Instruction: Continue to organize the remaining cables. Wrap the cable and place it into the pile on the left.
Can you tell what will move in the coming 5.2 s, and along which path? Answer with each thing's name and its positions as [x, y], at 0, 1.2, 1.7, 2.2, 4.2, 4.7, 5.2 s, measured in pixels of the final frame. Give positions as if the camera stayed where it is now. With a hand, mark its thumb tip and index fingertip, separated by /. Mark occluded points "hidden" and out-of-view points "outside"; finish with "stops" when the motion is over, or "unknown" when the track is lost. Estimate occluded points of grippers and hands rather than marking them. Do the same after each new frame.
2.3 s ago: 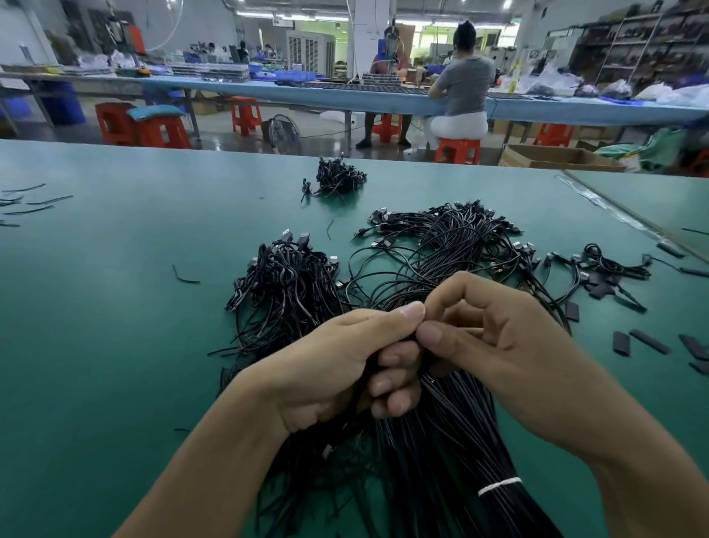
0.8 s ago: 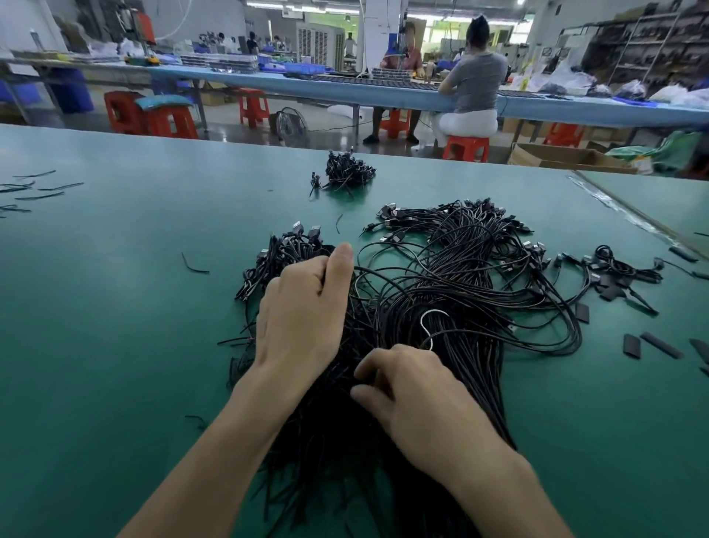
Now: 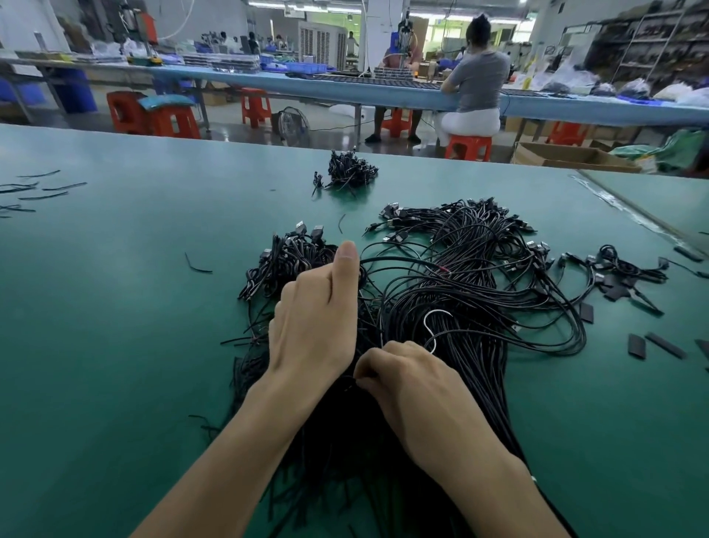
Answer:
black USB cable: [361, 283] [411, 292] [383, 340] [395, 346] [434, 274] [440, 281] [443, 281]
black twist tie: hidden [373, 266] hidden hidden [441, 291] stops
left hand: [349, 238]/[340, 309] [407, 248]/[441, 277] [395, 263]/[384, 325] [457, 311]/[428, 351] [438, 294]/[453, 310] [463, 300]/[455, 301] [439, 296]/[439, 276]
right hand: [353, 367]/[347, 365] [397, 310]/[414, 281] [396, 312]/[388, 319] [415, 331]/[423, 319] [426, 290]/[460, 290] [435, 299]/[467, 298] [447, 287]/[479, 292]

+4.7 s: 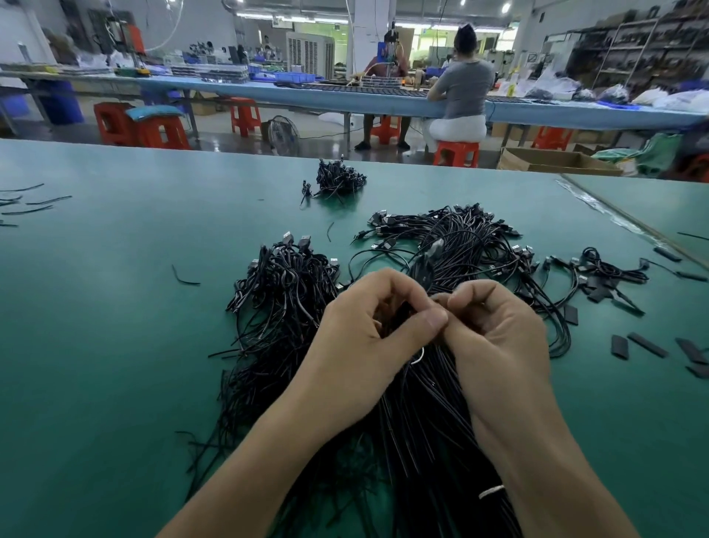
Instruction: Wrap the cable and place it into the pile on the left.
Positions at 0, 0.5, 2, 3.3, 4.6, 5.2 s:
black USB cable: [421, 291] [424, 291] [417, 295] [430, 302] [310, 271] hidden
black twist tie: [423, 303] [424, 305] [425, 312] [433, 314] hidden hidden
left hand: [443, 309]/[436, 310] [421, 305]/[420, 286] [438, 320]/[415, 315] [442, 326]/[423, 319] [321, 265]/[306, 247] [321, 240]/[350, 250]
right hand: [418, 308]/[448, 307] [428, 296]/[458, 301] [427, 296]/[477, 302] [441, 295]/[490, 307] [403, 362]/[391, 355] [320, 404]/[294, 389]

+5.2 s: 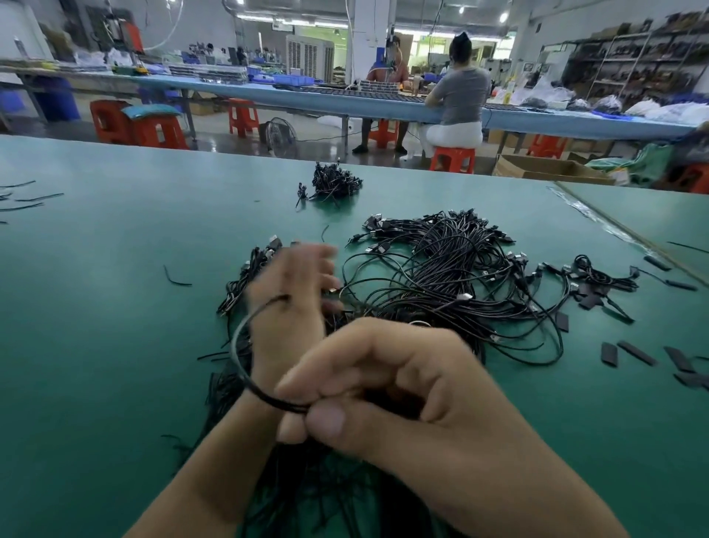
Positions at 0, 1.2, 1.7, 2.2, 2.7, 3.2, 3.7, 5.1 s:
black USB cable: [290, 407] [388, 256] [420, 310] [379, 366] [394, 356] [367, 346] [372, 352] [354, 387]
left hand: [313, 243]/[341, 253] [337, 260]/[345, 282] [366, 272]/[396, 313] [392, 257]/[413, 302] [408, 322]/[426, 361] [405, 284]/[415, 349] [384, 292]/[416, 343] [413, 303]/[375, 367]
right hand: [305, 411]/[278, 395] [483, 262]/[460, 298] [461, 287]/[444, 318] [368, 350]/[359, 376] [405, 299]/[409, 334] [415, 315]/[392, 327] [389, 323]/[391, 356] [388, 337]/[404, 339]

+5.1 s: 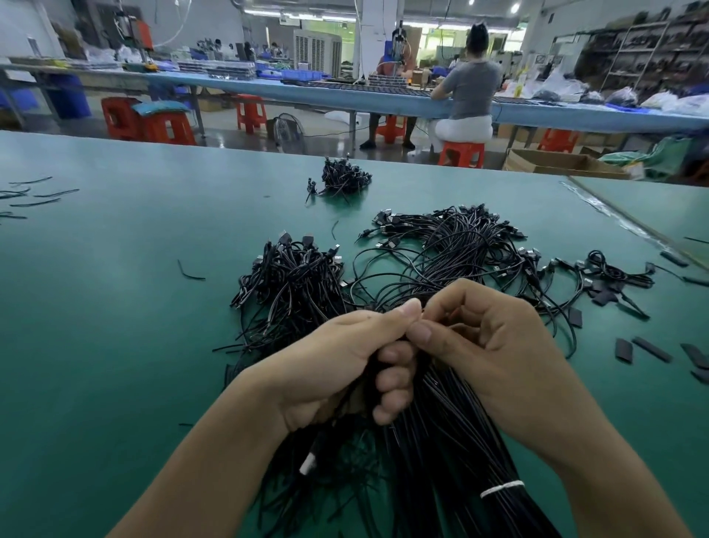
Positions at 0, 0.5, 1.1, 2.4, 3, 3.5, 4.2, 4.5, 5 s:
black USB cable: [370, 377] [387, 384] [385, 320] [338, 294] [341, 301] [351, 274] [407, 308] [372, 283] [378, 338]
black twist tie: hidden hidden hidden hidden hidden hidden [420, 285] [405, 302] [407, 313]
left hand: [428, 296]/[390, 358] [424, 295]/[445, 357] [385, 273]/[374, 343] [334, 234]/[314, 300] [334, 234]/[325, 303] [337, 243]/[350, 299] [399, 269]/[442, 295] [361, 245]/[413, 281] [388, 274]/[368, 343]
right hand: [404, 328]/[419, 331] [407, 321]/[424, 330] [395, 320]/[408, 303] [393, 368]/[387, 364] [353, 393]/[348, 394] [408, 327]/[398, 333] [405, 327]/[436, 303] [406, 315]/[426, 299] [381, 333]/[388, 331]

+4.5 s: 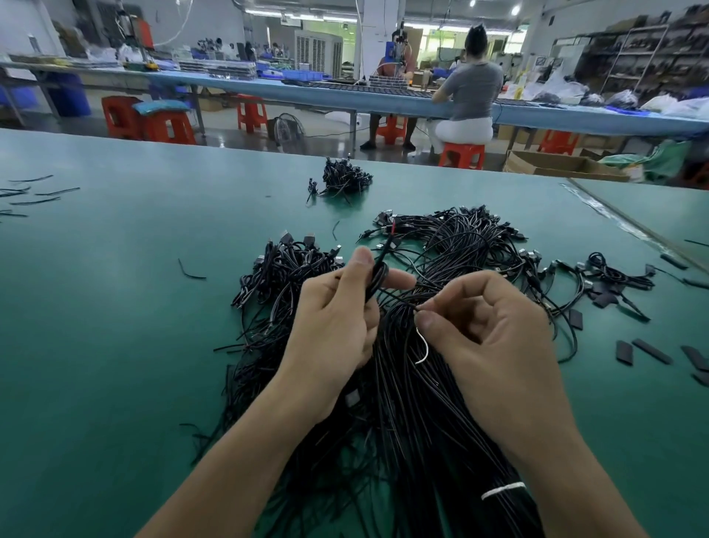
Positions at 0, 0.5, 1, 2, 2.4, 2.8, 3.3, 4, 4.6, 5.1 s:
black USB cable: [374, 283] [381, 338] [408, 346] [409, 332] [410, 305] [416, 302] [426, 341] [439, 324] [427, 298] [426, 297]
black twist tie: [408, 303] [410, 314] [411, 326] [413, 323] [422, 308] hidden hidden hidden [431, 304] [435, 310]
left hand: [364, 245]/[415, 281] [390, 274]/[370, 344] [459, 402]/[435, 390] [412, 343]/[420, 335] [416, 319]/[413, 307] [400, 298]/[427, 279] [418, 316]/[445, 307] [435, 311]/[438, 339] [424, 297]/[440, 297] [445, 310]/[409, 263]
right hand: [409, 316]/[429, 300] [384, 334]/[391, 332] [423, 327]/[416, 321] [422, 322]/[421, 330] [430, 301]/[419, 322] [421, 303]/[407, 323] [431, 304]/[423, 325] [449, 284]/[439, 310] [436, 294]/[424, 320] [428, 303]/[413, 327]

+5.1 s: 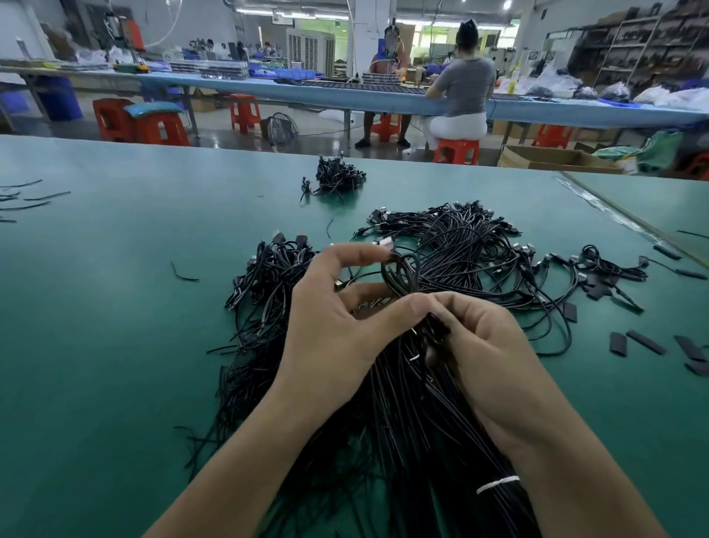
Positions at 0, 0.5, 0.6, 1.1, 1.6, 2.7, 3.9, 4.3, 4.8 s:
black USB cable: [415, 294] [425, 304] [435, 313] [406, 298] [406, 318] [308, 258] hidden hidden hidden
black USB cable: hidden hidden hidden hidden hidden hidden [338, 407] [397, 335] [432, 297]
left hand: [434, 306]/[397, 260] [412, 319]/[431, 299] [413, 319]/[433, 299] [417, 319]/[399, 260] [397, 313]/[425, 298] [312, 255]/[316, 262] [318, 248]/[354, 265] [395, 280]/[374, 316] [386, 291]/[369, 305]
right hand: [419, 300]/[403, 324] [433, 306]/[427, 327] [439, 313]/[423, 319] [417, 298]/[413, 318] [405, 310]/[387, 326] [380, 356]/[389, 342] [369, 420]/[357, 437] [425, 304]/[399, 324] [489, 306]/[477, 342]

